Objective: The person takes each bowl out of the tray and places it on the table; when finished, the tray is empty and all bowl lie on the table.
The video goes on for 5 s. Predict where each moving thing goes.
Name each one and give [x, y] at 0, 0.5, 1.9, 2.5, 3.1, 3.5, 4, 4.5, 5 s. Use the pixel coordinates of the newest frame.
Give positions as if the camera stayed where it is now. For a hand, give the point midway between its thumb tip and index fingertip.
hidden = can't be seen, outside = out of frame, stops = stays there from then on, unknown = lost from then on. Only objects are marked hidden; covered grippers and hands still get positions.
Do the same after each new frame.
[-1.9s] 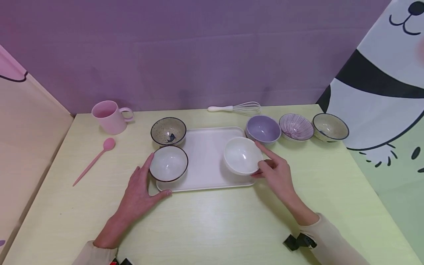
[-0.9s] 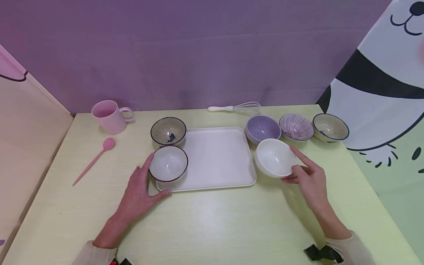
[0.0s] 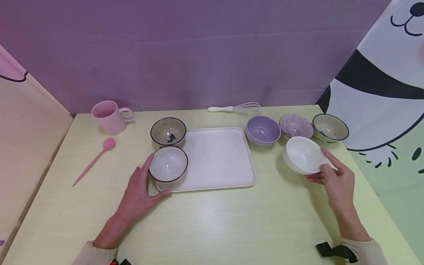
plain white bowl: [305, 155] [318, 154] [343, 160] [347, 159] stops
right hand: [326, 155] [341, 155] [364, 165] [367, 165] [368, 163] [369, 163] [368, 162] [339, 158] [309, 158]

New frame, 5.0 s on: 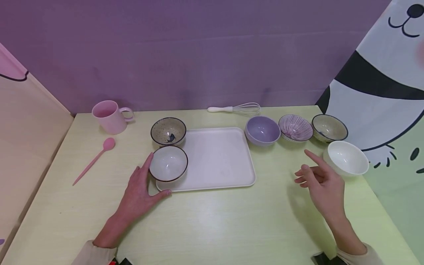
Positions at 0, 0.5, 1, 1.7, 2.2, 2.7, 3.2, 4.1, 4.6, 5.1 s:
right hand: [308, 157] [282, 158] [262, 161] [233, 170] [220, 165] [210, 156] [203, 148] [192, 151] [191, 153] [196, 153]

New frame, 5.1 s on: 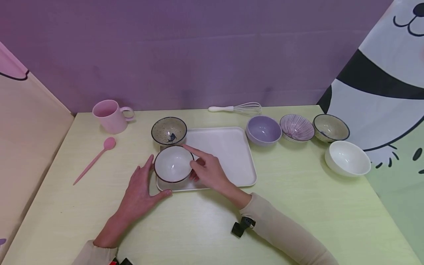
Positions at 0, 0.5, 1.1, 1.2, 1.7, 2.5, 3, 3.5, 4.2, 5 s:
white bowl with dark rim: [174, 164] [184, 162] [201, 164] [203, 164] [219, 163] [241, 167] [259, 166] [274, 167] [288, 167] [299, 167]
right hand: [197, 153] [207, 150] [224, 154] [226, 154] [240, 155] [262, 161] [281, 161] [295, 162] [309, 165] [320, 166]

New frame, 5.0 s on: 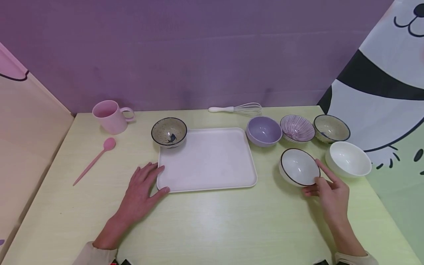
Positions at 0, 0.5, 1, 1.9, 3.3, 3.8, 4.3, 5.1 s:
white bowl with dark rim: [299, 168] [306, 167] [311, 166] [312, 162] stops
right hand: [320, 167] [327, 168] [333, 167] [334, 164] [336, 163] [319, 160] [288, 155] [254, 158]

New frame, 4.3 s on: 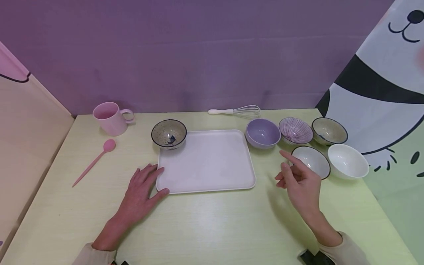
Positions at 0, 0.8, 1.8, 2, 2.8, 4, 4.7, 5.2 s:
right hand: [287, 157] [253, 160] [220, 157] [216, 154] [200, 141] [192, 134] [190, 131] [190, 131]

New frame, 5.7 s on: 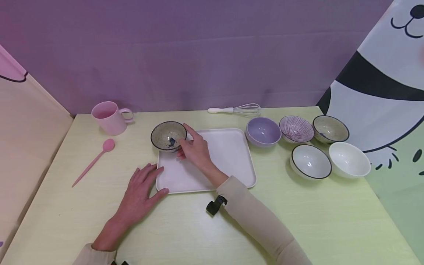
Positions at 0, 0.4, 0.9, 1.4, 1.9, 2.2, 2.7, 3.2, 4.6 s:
speckled beige bowl with blue motif: [169, 136] [171, 139] [185, 142] [198, 144] [218, 147] [232, 150] [253, 158] [267, 164] [272, 164]
right hand: [192, 132] [195, 133] [207, 136] [221, 139] [241, 143] [255, 146] [275, 155] [289, 162] [294, 163]

